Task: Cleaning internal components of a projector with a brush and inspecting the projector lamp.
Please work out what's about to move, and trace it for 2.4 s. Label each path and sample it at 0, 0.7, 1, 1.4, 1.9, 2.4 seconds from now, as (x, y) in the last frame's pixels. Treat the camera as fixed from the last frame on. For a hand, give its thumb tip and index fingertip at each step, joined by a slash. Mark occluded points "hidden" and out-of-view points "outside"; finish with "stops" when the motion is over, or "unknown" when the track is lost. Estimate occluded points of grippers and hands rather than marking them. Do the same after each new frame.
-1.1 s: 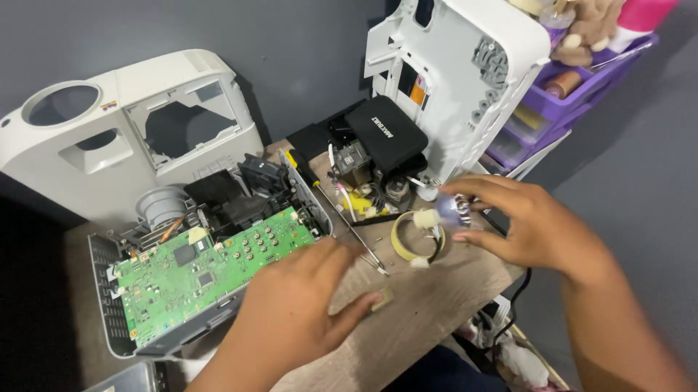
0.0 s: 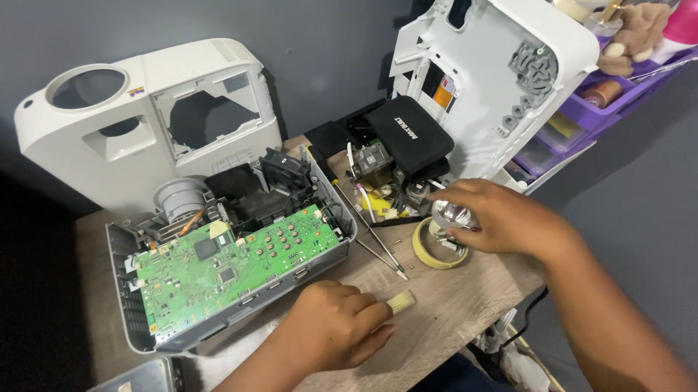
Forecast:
projector lamp bulb with silver reflector: (453, 216) (444, 218) stops
left hand: (395, 325)/(376, 321) (396, 326)/(375, 319) (394, 324)/(375, 318) (394, 324)/(372, 318) (391, 321)/(366, 316) (321, 254)/(321, 255)
right hand: (449, 233)/(426, 199) (433, 235)/(428, 204) (437, 239)/(430, 207) (436, 238)/(429, 207) (435, 241)/(429, 198) (338, 218)/(336, 213)

